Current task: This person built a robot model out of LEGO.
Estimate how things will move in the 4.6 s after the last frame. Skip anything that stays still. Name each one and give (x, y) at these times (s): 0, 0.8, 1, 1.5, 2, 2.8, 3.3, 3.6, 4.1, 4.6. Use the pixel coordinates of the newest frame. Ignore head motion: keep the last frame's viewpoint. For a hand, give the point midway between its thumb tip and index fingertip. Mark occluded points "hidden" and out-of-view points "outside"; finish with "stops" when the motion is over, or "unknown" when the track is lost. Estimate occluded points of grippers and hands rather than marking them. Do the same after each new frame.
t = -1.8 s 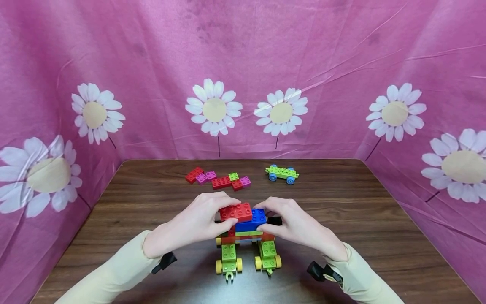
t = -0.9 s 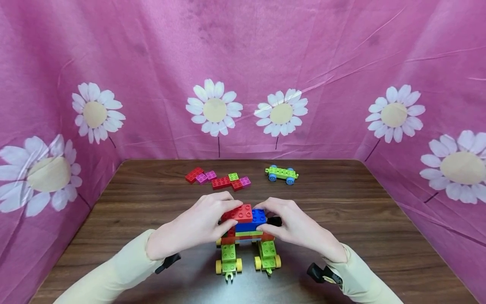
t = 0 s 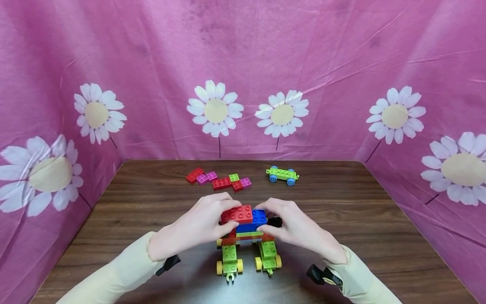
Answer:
red 2x4 brick: (238, 215) (225, 215) stops
red 2x4 brick: (222, 183) (222, 183) (222, 183) (222, 183) (221, 182) (231, 174) (249, 185) (255, 197) (255, 209) (255, 211)
multicolored wheeled LEGO robot model: (249, 241) (239, 241) stops
left hand: (244, 219) (234, 222) stops
right hand: (261, 224) (251, 225) (250, 218) (232, 178) (223, 184) (234, 177) (252, 191) (259, 203) (260, 215) (256, 218)

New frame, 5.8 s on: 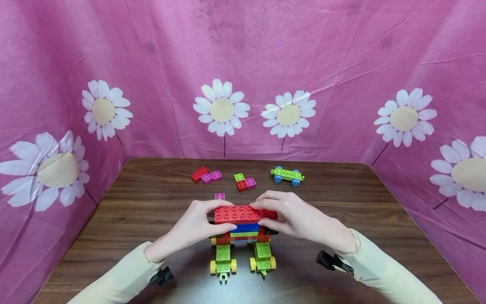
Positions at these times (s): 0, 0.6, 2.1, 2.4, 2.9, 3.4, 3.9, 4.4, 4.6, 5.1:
red 2x4 brick: (230, 215) (229, 214) (231, 215) (234, 216) (243, 216) stops
red 2x4 brick: (261, 214) (261, 213) (263, 214) (265, 216) (267, 216) (268, 216) (269, 217) (274, 217) stops
multicolored wheeled LEGO robot model: (243, 241) (242, 240) (244, 241) (246, 242) (247, 242) (248, 243) (249, 243) (254, 243) stops
left hand: (241, 220) (241, 219) (242, 220) (243, 221) (215, 196) (211, 197) (206, 193) (204, 191) (205, 190) (195, 177)
right hand: (260, 220) (260, 220) (262, 222) (265, 221) (266, 220) (267, 221) (271, 222) (277, 223) stops

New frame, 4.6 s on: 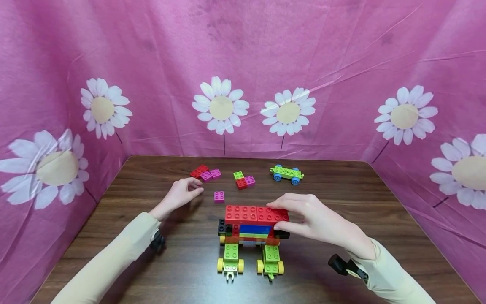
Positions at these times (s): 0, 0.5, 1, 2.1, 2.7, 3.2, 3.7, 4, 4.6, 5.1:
red 2x4 brick: (200, 171) (200, 171) (200, 171) (197, 168) (226, 164) (259, 202) (258, 208) stops
left hand: (204, 188) (194, 175) (196, 173) (194, 170) (222, 167) (253, 204) (253, 211) stops

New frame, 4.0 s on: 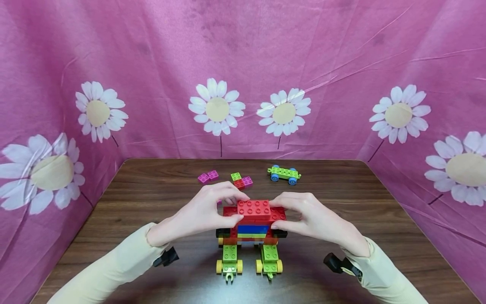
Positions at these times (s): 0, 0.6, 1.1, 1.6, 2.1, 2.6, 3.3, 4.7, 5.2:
right hand: (274, 222) (274, 221) (271, 214) (266, 214) (265, 214) (263, 216) (263, 215) (256, 215) (253, 214)

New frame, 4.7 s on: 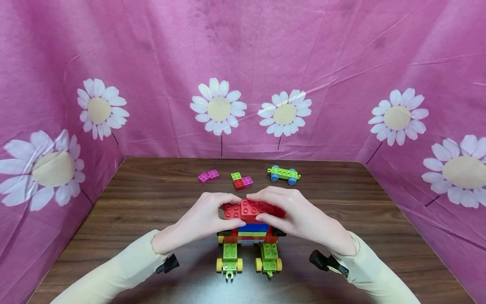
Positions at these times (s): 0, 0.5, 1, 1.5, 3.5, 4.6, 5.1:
right hand: (258, 213) (254, 213) (255, 213) (255, 212) (264, 211) (270, 210) (271, 211)

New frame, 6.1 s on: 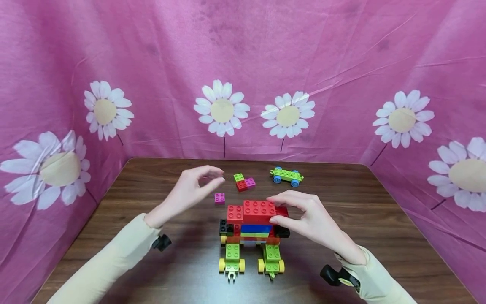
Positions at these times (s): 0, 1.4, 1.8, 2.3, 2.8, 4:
pink 2x2 brick: hidden (206, 178) (203, 173) (204, 173) (214, 184) (228, 208)
left hand: (228, 180) (208, 180) (205, 175) (207, 176) (218, 188) (231, 213)
right hand: (274, 214) (275, 214) (275, 214) (275, 214) (275, 215) (256, 213)

